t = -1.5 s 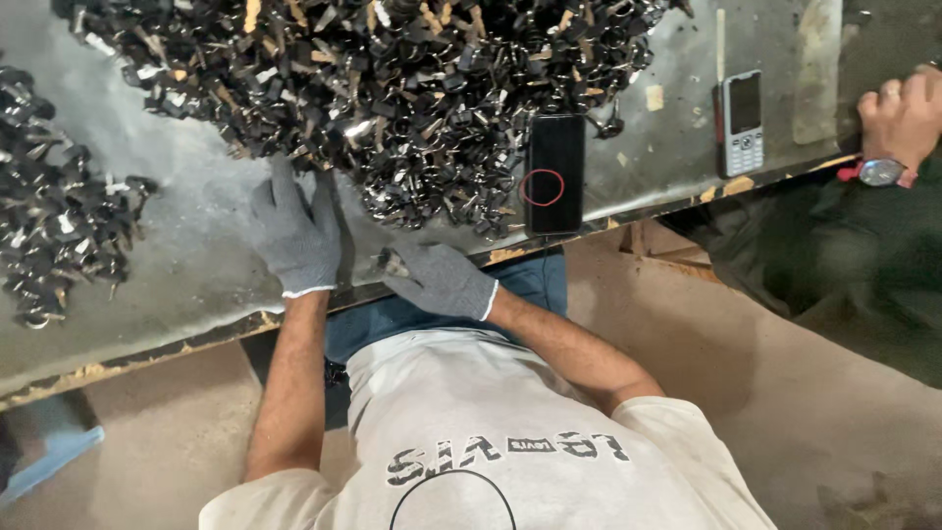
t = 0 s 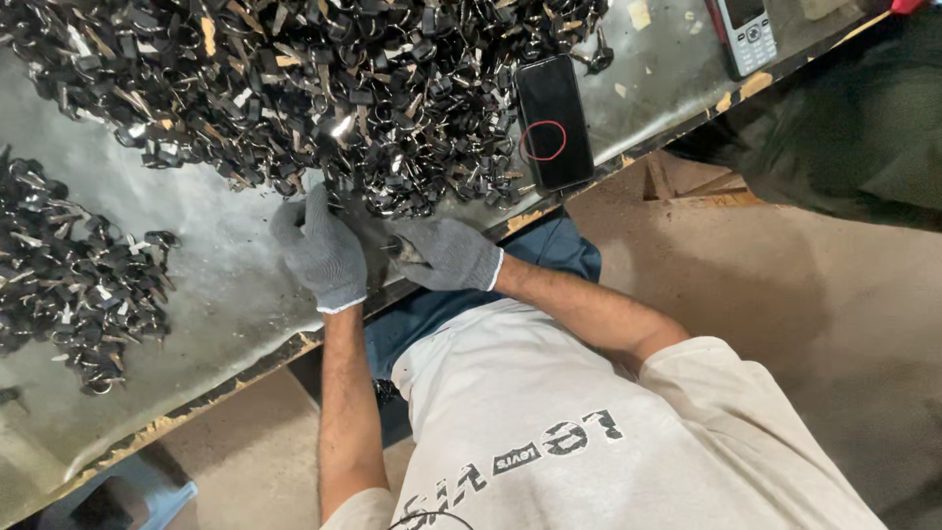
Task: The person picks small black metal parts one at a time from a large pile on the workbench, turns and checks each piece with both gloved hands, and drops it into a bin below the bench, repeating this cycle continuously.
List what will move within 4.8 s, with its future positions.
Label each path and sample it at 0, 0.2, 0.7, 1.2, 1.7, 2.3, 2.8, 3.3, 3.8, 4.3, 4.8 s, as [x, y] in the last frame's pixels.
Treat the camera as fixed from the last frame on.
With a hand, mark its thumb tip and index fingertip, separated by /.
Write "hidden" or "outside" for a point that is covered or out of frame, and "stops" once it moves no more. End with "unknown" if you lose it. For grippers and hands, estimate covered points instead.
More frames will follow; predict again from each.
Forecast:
small metal trimming blade: [405, 252] [400, 243] [405, 244] [399, 232] [411, 229] [420, 233] [423, 229] [426, 225] [424, 234] [424, 228] [424, 222]
black-headed keys on a ring: hidden hidden [350, 228] [392, 239] [400, 228] [405, 224] [405, 221] [409, 222] [412, 225] [406, 222] [404, 235]
left hand: [323, 208]/[317, 188] [322, 203]/[314, 188] [355, 245]/[342, 229] [397, 256]/[391, 241] [402, 247]/[390, 235] [402, 248]/[396, 235] [400, 238]/[395, 227] [404, 249]/[396, 232] [409, 250]/[405, 235] [405, 250]/[385, 223] [402, 252]/[379, 227]
right hand: [391, 266]/[384, 217] [389, 264]/[380, 215] [395, 259]/[378, 213] [414, 243]/[391, 211] [419, 247]/[426, 222] [430, 243]/[434, 228] [435, 219]/[433, 208] [433, 235]/[440, 217] [434, 236]/[438, 220] [438, 235]/[443, 219] [426, 238]/[428, 215]

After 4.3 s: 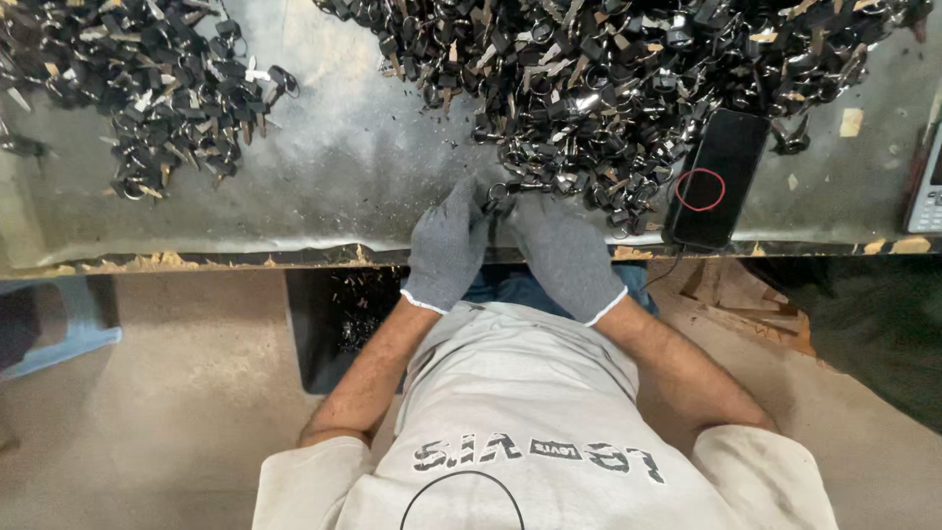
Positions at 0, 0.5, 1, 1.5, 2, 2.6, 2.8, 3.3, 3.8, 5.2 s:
small metal trimming blade: [511, 210] [515, 205] [514, 211] [512, 218] [516, 226] [521, 208] [511, 223] [499, 210] [485, 212] [500, 215]
black-headed keys on a ring: [497, 196] [491, 207] [499, 209] [500, 208] [455, 201] [477, 186] [483, 194] [490, 198] [483, 196] hidden
left hand: [481, 222]/[481, 185] [480, 222]/[475, 187] [487, 236]/[479, 234] [492, 232]/[479, 235] [494, 235]/[487, 221] [486, 208]/[465, 184] [477, 216]/[464, 199] [472, 218]/[472, 206] [470, 224]/[474, 192] [445, 217]/[437, 218]
right hand: [518, 225]/[530, 212] [509, 221]/[522, 200] [514, 240]/[525, 229] [514, 234]/[521, 209] [518, 242]/[532, 222] [514, 227]/[523, 196] [512, 236]/[519, 187] [498, 227]/[507, 194] [492, 223]/[502, 191] [496, 232]/[504, 192]

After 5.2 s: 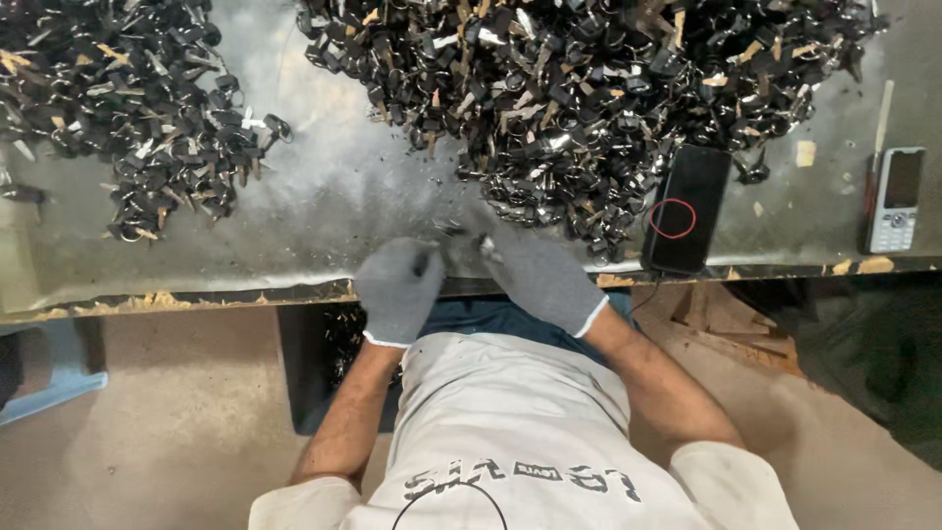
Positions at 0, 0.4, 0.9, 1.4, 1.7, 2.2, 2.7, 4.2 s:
small metal trimming blade: [487, 247] [501, 253] [496, 272] [490, 246] [486, 243] [491, 248] [496, 253] [521, 239]
black-headed keys on a ring: hidden [470, 178] [477, 229] [480, 234] [479, 233] [479, 229] [485, 239] [483, 227]
left hand: [433, 250]/[426, 251] [469, 205]/[470, 196] [475, 246]/[466, 205] [467, 254]/[463, 239] [466, 254]/[466, 243] [465, 255]/[456, 217] [466, 259]/[461, 247] [471, 248]/[473, 222]
right hand: [484, 264]/[491, 225] [498, 271]/[504, 218] [496, 279]/[490, 237] [493, 265]/[504, 246] [498, 254]/[502, 239] [493, 253]/[507, 241] [504, 270]/[510, 234] [518, 264]/[529, 240]

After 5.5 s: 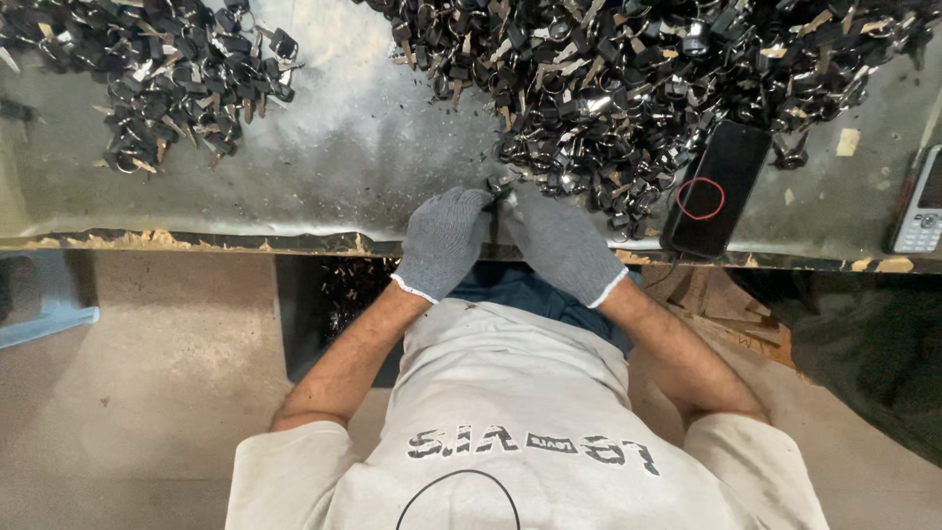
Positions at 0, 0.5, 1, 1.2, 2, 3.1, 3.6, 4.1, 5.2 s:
small metal trimming blade: [509, 200] [511, 203] [503, 212] [499, 215] [512, 219] [512, 217] [508, 220] [498, 210] [497, 199]
black-headed keys on a ring: [497, 190] [499, 195] [500, 200] [500, 192] [502, 210] hidden hidden hidden hidden
left hand: [480, 217]/[482, 198] [481, 221]/[486, 204] [480, 222]/[489, 188] [481, 221]/[492, 191] [490, 232]/[479, 234] [503, 174]/[493, 148] [479, 210]/[467, 183] [476, 216]/[476, 199] [472, 215]/[467, 180]
right hand: [515, 217]/[531, 201] [510, 222]/[524, 208] [511, 233]/[519, 218] [501, 226]/[512, 205] [513, 233]/[524, 217] [514, 236]/[523, 195] [507, 233]/[515, 187] [502, 228]/[510, 188] [506, 217]/[512, 196]

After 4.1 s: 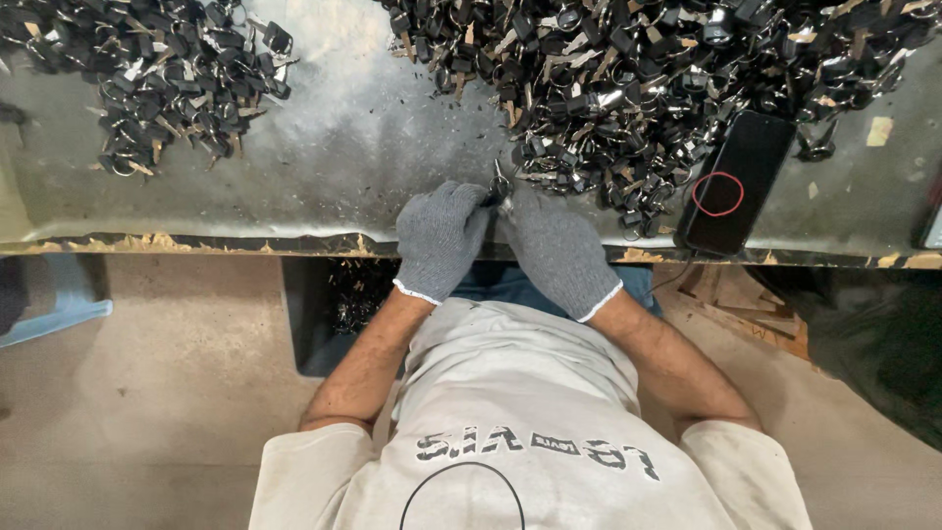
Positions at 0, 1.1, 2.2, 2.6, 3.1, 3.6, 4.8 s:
small metal trimming blade: [505, 206] [504, 194] [509, 205] [524, 213] [528, 211] [507, 195] [506, 202]
left hand: [482, 212]/[482, 195] [478, 211]/[473, 175] [487, 223]/[477, 221] [502, 252]/[488, 236] [484, 200]/[475, 176] [471, 195]/[469, 183] [483, 207]/[477, 196]
right hand: [509, 224]/[517, 183] [513, 213]/[520, 191] [504, 234]/[517, 218] [516, 227]/[531, 190] [523, 227]/[540, 202] [514, 216]/[524, 190] [505, 225]/[521, 187]

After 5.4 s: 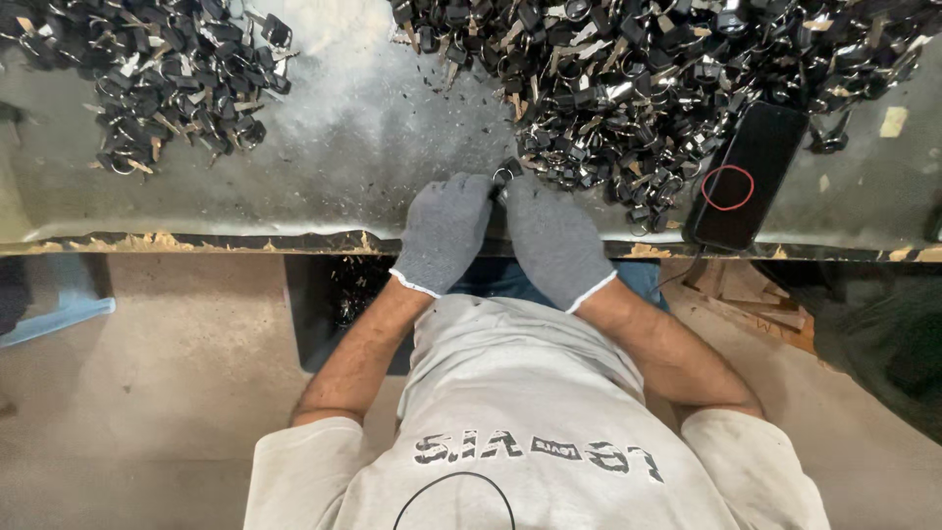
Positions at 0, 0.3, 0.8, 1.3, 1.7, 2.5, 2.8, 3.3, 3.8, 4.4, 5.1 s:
small metal trimming blade: [507, 199] [505, 200] [502, 201] hidden hidden [509, 210] [526, 188] [530, 198] [534, 207] [526, 211] [517, 215]
black-headed keys on a ring: [505, 175] [505, 180] [498, 173] [502, 178] [508, 172] [508, 181] [511, 181] [509, 201] [497, 176] [505, 186] [506, 187]
left hand: [486, 200]/[489, 184] [488, 204]/[485, 194] [481, 214]/[487, 180] [488, 209]/[493, 191] [483, 212]/[496, 183] [486, 220]/[481, 221] [495, 213]/[485, 217] [493, 234]/[487, 232] [488, 199]/[471, 169] [490, 226]/[483, 221] [493, 225]/[486, 224]
right hand: [518, 209]/[520, 189] [521, 207]/[529, 184] [510, 216]/[522, 207] [526, 210]/[533, 203] [514, 218]/[525, 204] [518, 220]/[529, 217] [518, 207]/[534, 185] [523, 233]/[531, 228] [524, 227]/[537, 181] [518, 224]/[529, 222] [508, 233]/[517, 195]

